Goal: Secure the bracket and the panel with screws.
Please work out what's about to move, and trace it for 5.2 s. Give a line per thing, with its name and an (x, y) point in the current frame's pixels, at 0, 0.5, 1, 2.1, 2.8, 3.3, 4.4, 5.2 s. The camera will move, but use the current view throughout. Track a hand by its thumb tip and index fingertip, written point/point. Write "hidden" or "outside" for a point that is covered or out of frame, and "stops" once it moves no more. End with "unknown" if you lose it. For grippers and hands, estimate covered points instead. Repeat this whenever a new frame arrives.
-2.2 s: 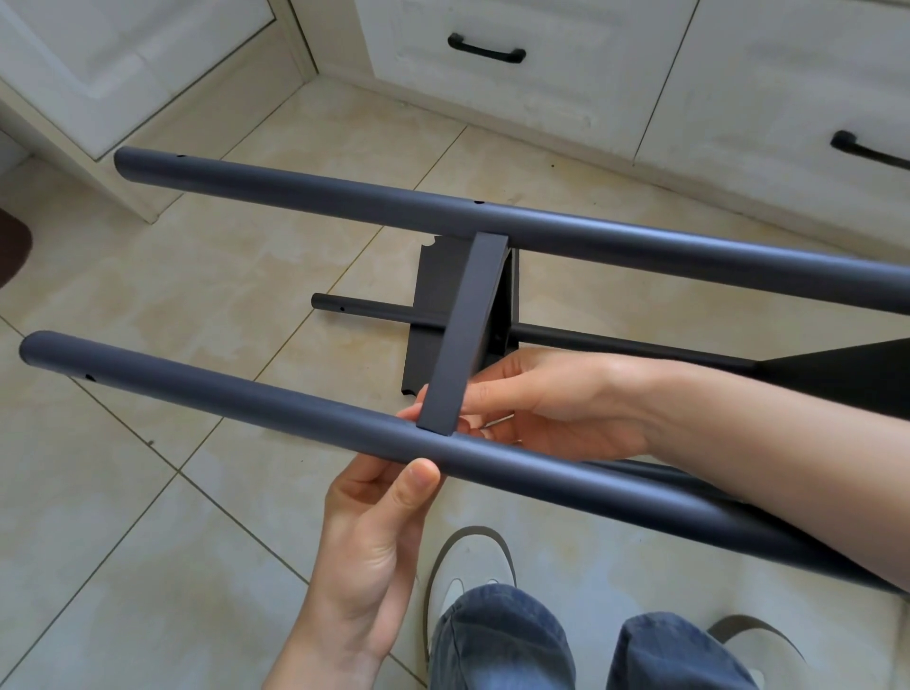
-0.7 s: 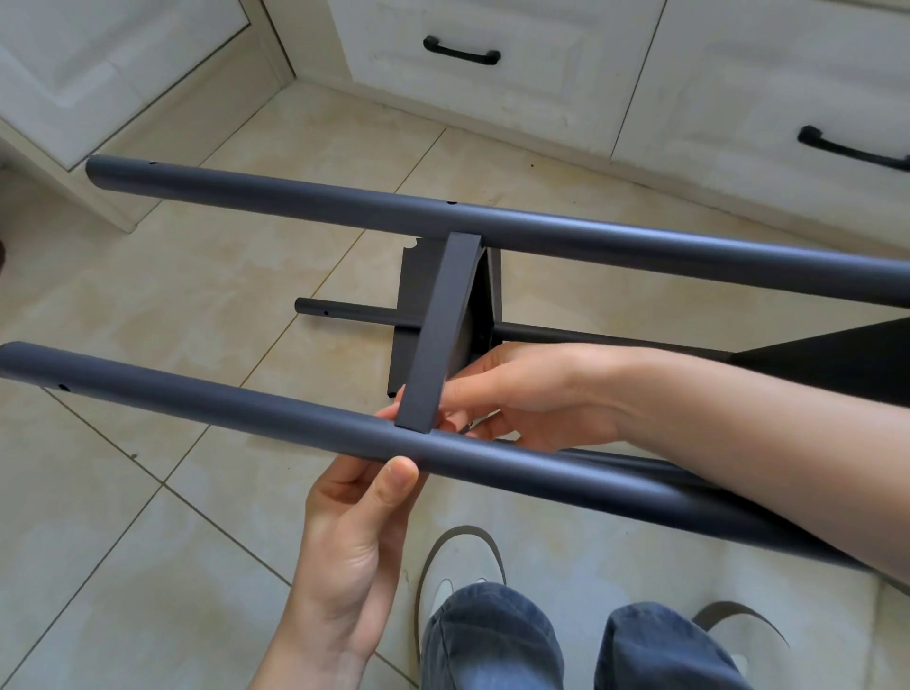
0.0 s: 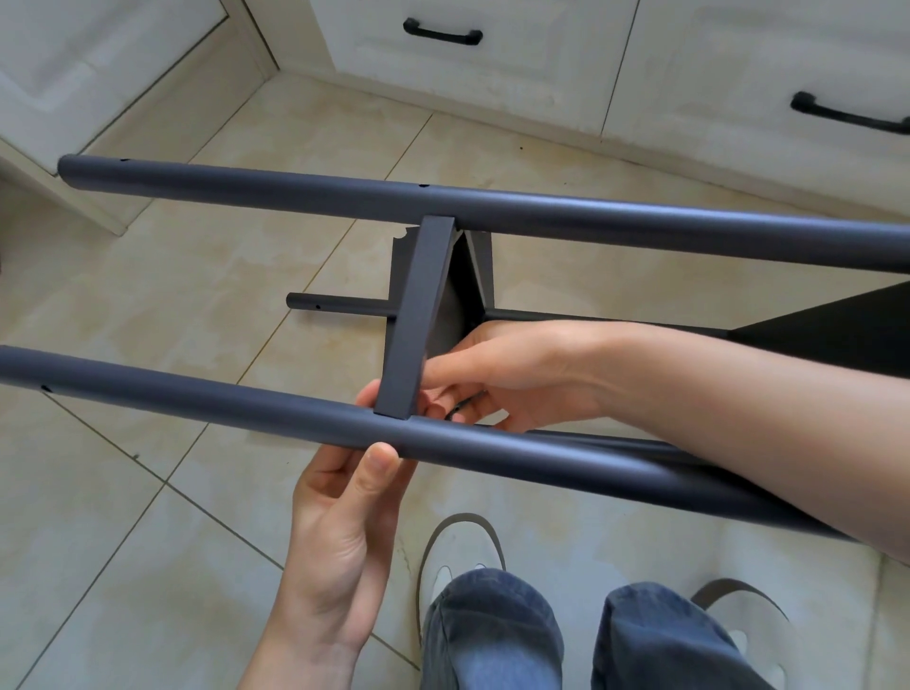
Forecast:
dark metal shelf rack: (418, 316) (418, 316) (418, 318) (417, 316) (418, 312) (420, 309) (418, 354) (435, 195)
left hand: (399, 451)/(396, 385) (401, 451)/(399, 389) (401, 453)/(400, 390) (399, 451)/(400, 392) (397, 441)/(397, 389) (398, 446)/(400, 390) (387, 488)/(381, 461) (392, 370)/(345, 305)
right hand: (399, 389)/(421, 415) (407, 397)/(412, 410) (405, 405)/(414, 417) (402, 395)/(404, 423) (400, 387)/(415, 410) (402, 387)/(411, 410) (529, 243)/(539, 247) (673, 85)/(644, 72)

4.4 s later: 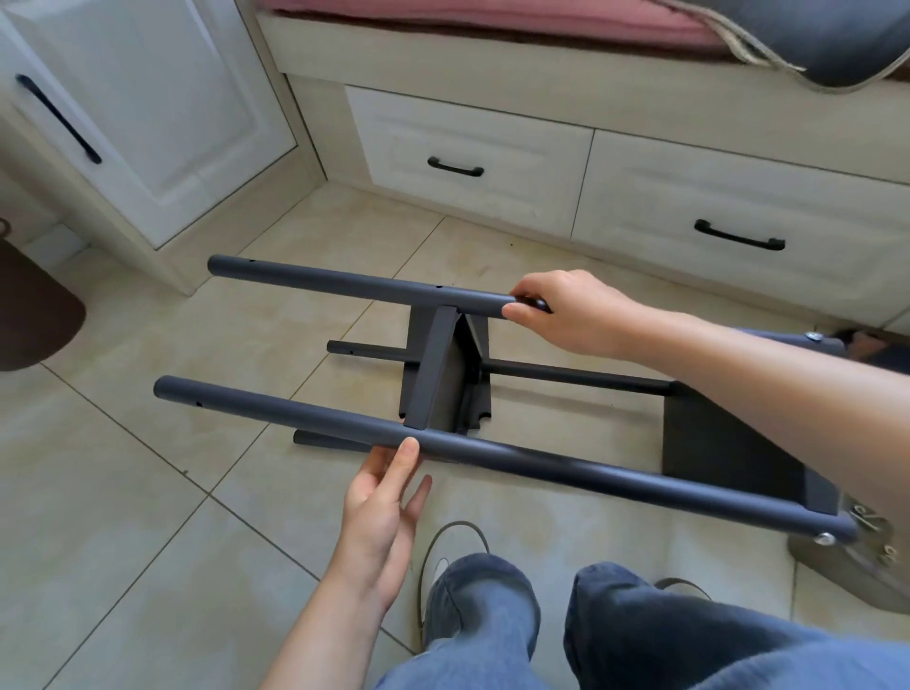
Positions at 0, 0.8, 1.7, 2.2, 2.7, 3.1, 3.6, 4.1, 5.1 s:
dark metal shelf rack: (438, 367) (457, 276) (598, 241) (591, 249) (603, 263) (598, 258) (616, 255) (640, 274) (646, 260)
left hand: (416, 447)/(410, 436) (435, 353)/(412, 323) (499, 331)/(509, 264) (473, 350)/(438, 332) (597, 343)/(610, 342) (602, 333)/(618, 329) (615, 338)/(622, 329) (610, 366)/(629, 369) (548, 368)/(517, 304)
right hand: (506, 304)/(513, 308) (566, 233)/(558, 225) (654, 395)/(651, 343) (614, 408)/(627, 377) (615, 428)/(619, 416) (631, 415)/(635, 400) (646, 433)/(649, 420) (671, 410)/(664, 386) (679, 361)/(684, 360)

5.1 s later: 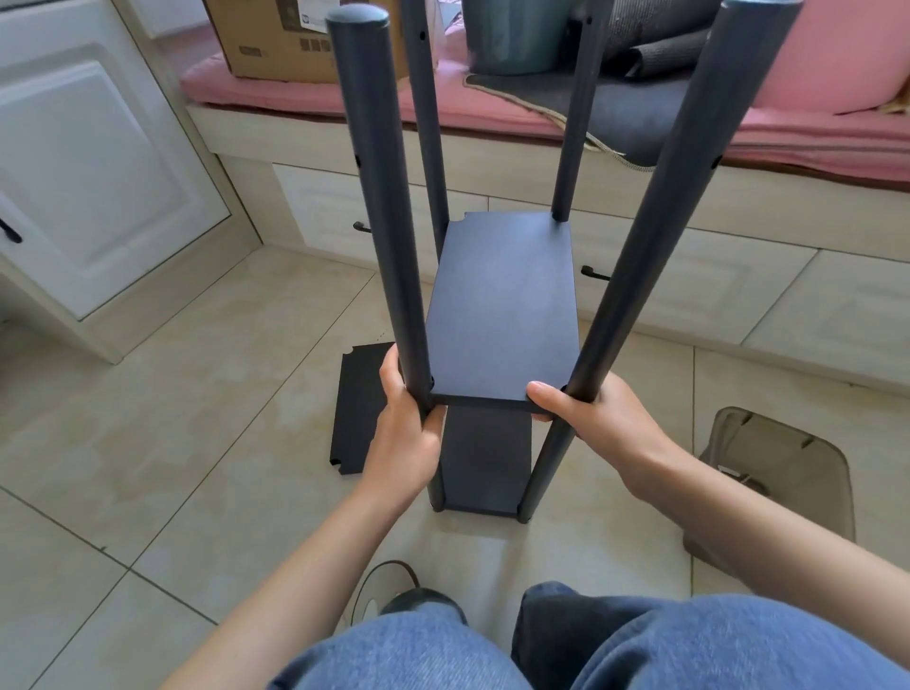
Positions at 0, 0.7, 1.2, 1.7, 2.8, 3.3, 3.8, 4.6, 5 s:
dark metal shelf rack: (502, 306) (510, 301) (503, 298) (492, 299) (478, 291) (532, 280) (551, 287) (498, 291) (515, 288)
silver screw: hidden hidden hidden hidden hidden hidden hidden (646, 456) (599, 403)
left hand: (437, 401)/(407, 349) (480, 405)/(431, 343) (481, 389)/(407, 334) (467, 406)/(376, 366) (528, 408)/(498, 358) (546, 388)/(545, 354) (551, 391)/(572, 362) (559, 395)/(519, 334) (530, 367)/(545, 322)
right hand: (530, 385)/(543, 385) (540, 374)/(545, 376) (532, 382)/(540, 384) (513, 405)/(523, 380) (674, 437)/(638, 414) (746, 530)/(729, 532) (685, 521)/(680, 516) (664, 466)/(662, 475) (600, 420)/(615, 427)

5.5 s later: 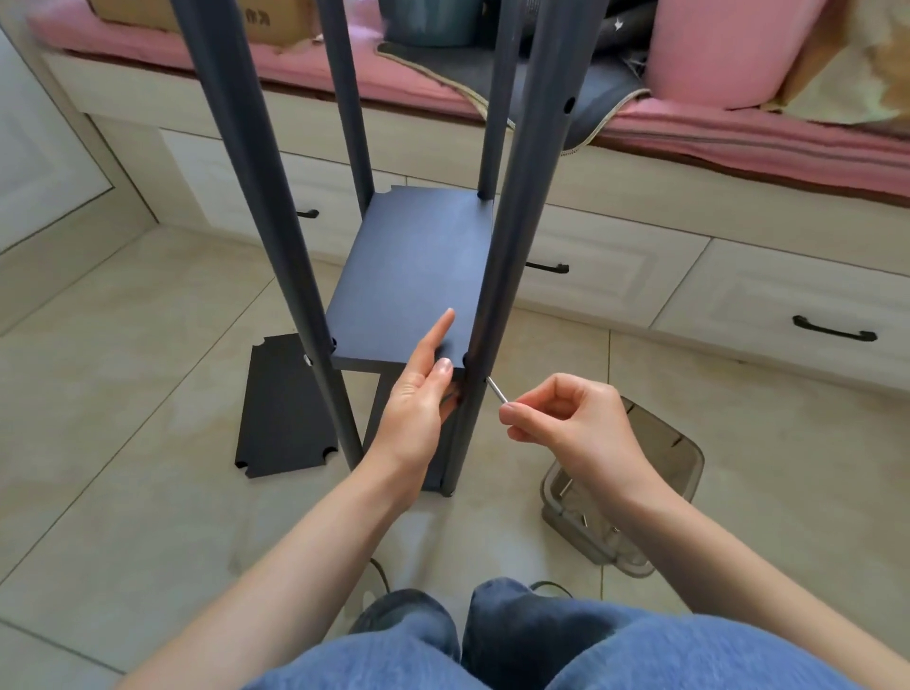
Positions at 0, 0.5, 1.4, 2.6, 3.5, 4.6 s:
left hand: (445, 360)/(459, 311) (446, 353)/(450, 305) (446, 353)/(446, 304) (445, 351)/(445, 303) (428, 354)/(415, 352) (449, 358)/(446, 345)
right hand: (502, 409)/(515, 414) (501, 411)/(512, 414) (491, 389)/(503, 395) (483, 387)/(495, 384) (486, 389)/(488, 383) (502, 364)/(498, 374)

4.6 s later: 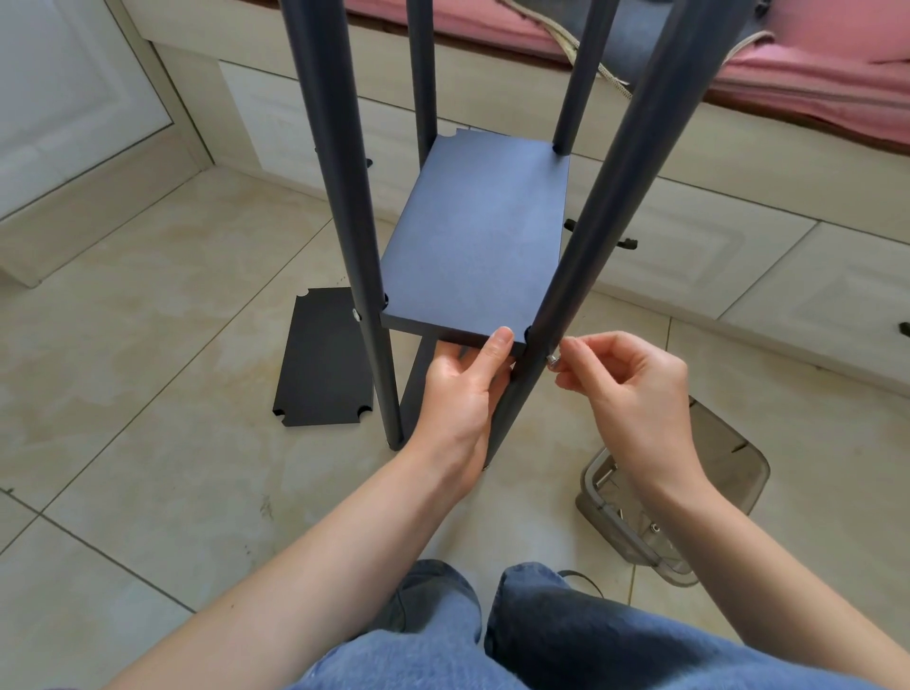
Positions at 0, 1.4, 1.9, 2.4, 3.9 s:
dark metal shelf rack: (476, 233) (479, 232) (479, 230) (476, 232) (514, 238)
left hand: (508, 328)/(505, 313) (508, 322)/(507, 312) (507, 322)/(505, 309) (501, 325)/(502, 318) (475, 381)/(481, 319)
right hand: (568, 342)/(563, 352) (556, 358)/(548, 386) (554, 353)/(561, 377) (542, 351)/(555, 339) (507, 334)/(489, 308)

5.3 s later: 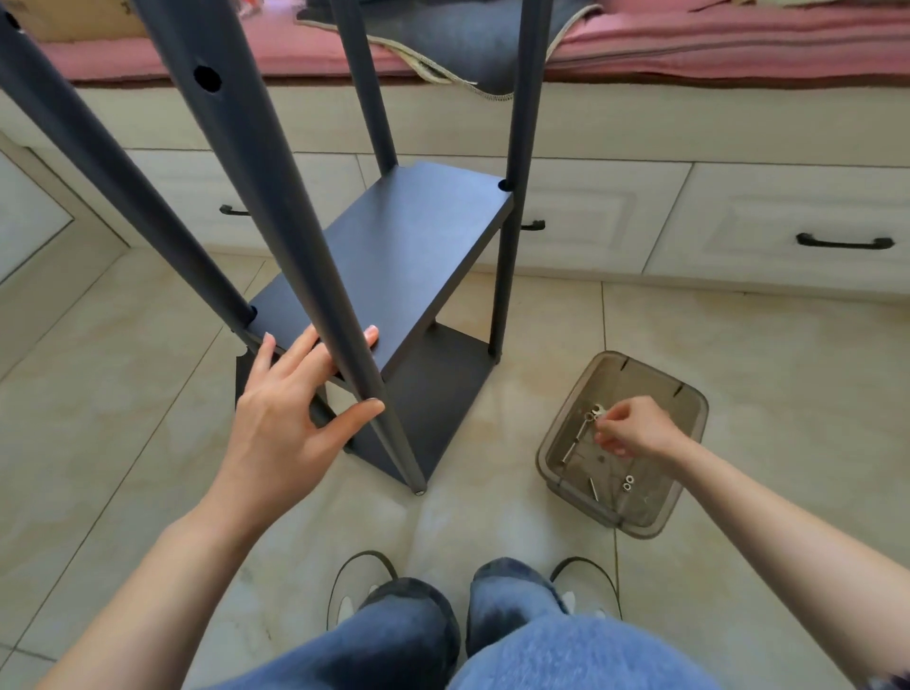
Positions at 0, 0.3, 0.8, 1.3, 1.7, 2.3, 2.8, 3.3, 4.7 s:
dark metal shelf rack: (387, 263) (397, 264) (404, 262) (403, 263) (400, 266) (389, 283) (285, 298) (217, 325) (242, 411)
small silver nut: hidden hidden hidden hidden hidden (446, 343) (356, 324) (260, 334) (273, 440)
left hand: (384, 392)/(370, 338) (384, 394)/(374, 340) (386, 391)/(377, 338) (391, 388)/(375, 338) (389, 392)/(378, 324) (387, 429)/(371, 383) (310, 428)/(285, 360) (227, 432)/(199, 386) (245, 518)/(240, 502)
right hand: (600, 429)/(597, 438) (635, 458)/(621, 459) (623, 463)/(612, 459) (624, 469)/(612, 467) (598, 431)/(598, 438) (443, 333)/(420, 359) (353, 316)/(345, 347) (252, 331)/(244, 357) (266, 435)/(267, 452)

